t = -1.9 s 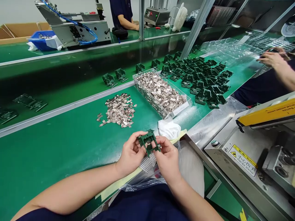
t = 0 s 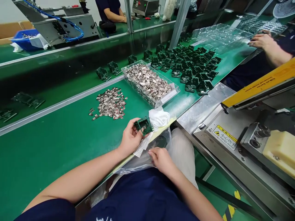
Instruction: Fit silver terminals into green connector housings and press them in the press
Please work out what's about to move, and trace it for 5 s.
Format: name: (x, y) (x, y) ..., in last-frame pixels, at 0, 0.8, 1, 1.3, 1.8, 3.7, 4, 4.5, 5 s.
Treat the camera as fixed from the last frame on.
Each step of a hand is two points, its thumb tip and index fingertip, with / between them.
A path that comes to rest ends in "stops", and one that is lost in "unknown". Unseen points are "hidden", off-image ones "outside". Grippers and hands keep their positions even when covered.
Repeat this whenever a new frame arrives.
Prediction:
green connector housing: (143, 126) (148, 131) (148, 133) (185, 151) outside hidden hidden hidden hidden
green connector housing: hidden hidden hidden outside outside (93, 77) stops
green connector housing: (28, 100) (28, 100) (28, 100) (28, 100) (28, 100) (28, 100) (28, 100) (52, 94) (119, 118)
small silver terminal: hidden hidden hidden hidden hidden hidden hidden (132, 109) (132, 125)
left hand: (145, 128)/(141, 121) (145, 137)/(145, 126) (147, 139)/(146, 127) (179, 152)/(185, 137) outside (88, 83)/(75, 77) (50, 100)/(30, 99) (75, 98)/(59, 96) (135, 129)/(124, 117)
right hand: (148, 152)/(147, 157) (147, 132)/(148, 136) (148, 133)/(156, 135) (187, 170)/(197, 141) outside (131, 94)/(130, 96) (129, 99)/(130, 101) (129, 107)/(133, 109) (134, 125)/(133, 126)

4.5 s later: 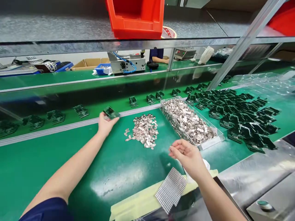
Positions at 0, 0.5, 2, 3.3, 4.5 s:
green connector housing: (111, 114) (172, 166) (198, 190) (197, 186) outside
small silver terminal: (171, 147) (170, 168) hidden hidden hidden
left hand: (120, 117)/(110, 113) (174, 176)/(162, 155) (184, 181)/(175, 166) (184, 180)/(180, 166) outside
right hand: (169, 145)/(171, 147) (172, 168)/(171, 169) (190, 201)/(186, 202) (198, 193)/(191, 188) outside

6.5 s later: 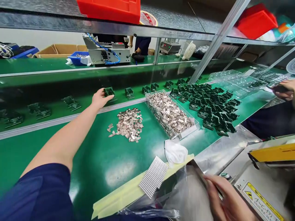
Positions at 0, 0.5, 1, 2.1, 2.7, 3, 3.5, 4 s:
green connector housing: (71, 103) (71, 103) (84, 107) (161, 174) (164, 174) (164, 175) (163, 176) (161, 176)
small silver terminal: hidden (139, 124) (147, 137) hidden hidden hidden hidden hidden
right hand: (207, 183)/(205, 178) (139, 125)/(139, 124) (147, 134)/(147, 135) (159, 172)/(160, 179) (159, 172)/(160, 179) (159, 173)/(161, 181) (159, 176)/(161, 181) (158, 177)/(162, 181)

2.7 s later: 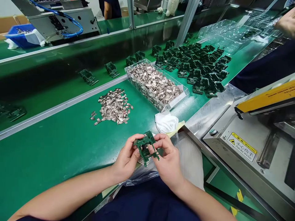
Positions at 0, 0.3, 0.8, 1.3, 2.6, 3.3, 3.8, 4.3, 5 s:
green connector housing: (146, 147) (147, 147) (147, 149) (146, 149) (152, 133) (152, 135) (154, 139) (158, 141) outside
left hand: (139, 149)/(143, 137) (140, 150)/(144, 138) (145, 151)/(145, 139) (145, 150)/(145, 140) (155, 135)/(147, 126) (154, 138)/(149, 127) (152, 142)/(150, 130) (153, 146)/(154, 133) outside
right hand: (149, 145)/(151, 150) (149, 146)/(152, 152) (151, 148)/(152, 152) (149, 149)/(154, 152) (153, 158)/(153, 163) (159, 158)/(160, 166) (163, 146)/(160, 148) (158, 141)/(160, 148) outside

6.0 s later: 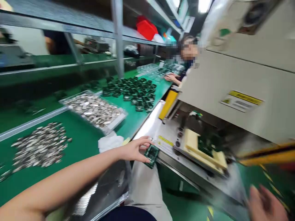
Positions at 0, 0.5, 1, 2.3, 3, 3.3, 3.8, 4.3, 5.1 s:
green connector housing: (152, 155) (146, 157) outside outside hidden hidden hidden hidden hidden
green connector housing: outside outside outside outside (72, 166) (72, 168) (76, 168) (75, 167) (75, 178)
small silver terminal: hidden hidden hidden (69, 146) (95, 169) hidden hidden hidden hidden
left hand: (150, 164)/(156, 147) (147, 163)/(154, 150) outside outside (90, 174)/(88, 156) (88, 176)/(89, 158) (88, 172)/(91, 160) (89, 171)/(91, 161) (89, 180)/(91, 167)

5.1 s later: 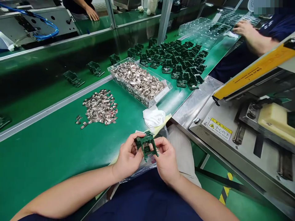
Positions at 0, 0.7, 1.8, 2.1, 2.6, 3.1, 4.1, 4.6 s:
green connector housing: hidden hidden hidden hidden hidden outside (208, 141) (171, 112)
green connector housing: (147, 145) (141, 131) (140, 134) (142, 135) (154, 140) outside outside hidden
left hand: (146, 146)/(144, 136) (142, 134)/(137, 125) (139, 138)/(138, 128) (140, 139)/(140, 130) (149, 143)/(150, 131) outside (202, 145)/(210, 130) (166, 124)/(172, 103)
right hand: (148, 144)/(153, 147) (142, 152)/(141, 161) (147, 138)/(144, 139) (145, 136)/(144, 140) (158, 149)/(161, 129) outside unknown

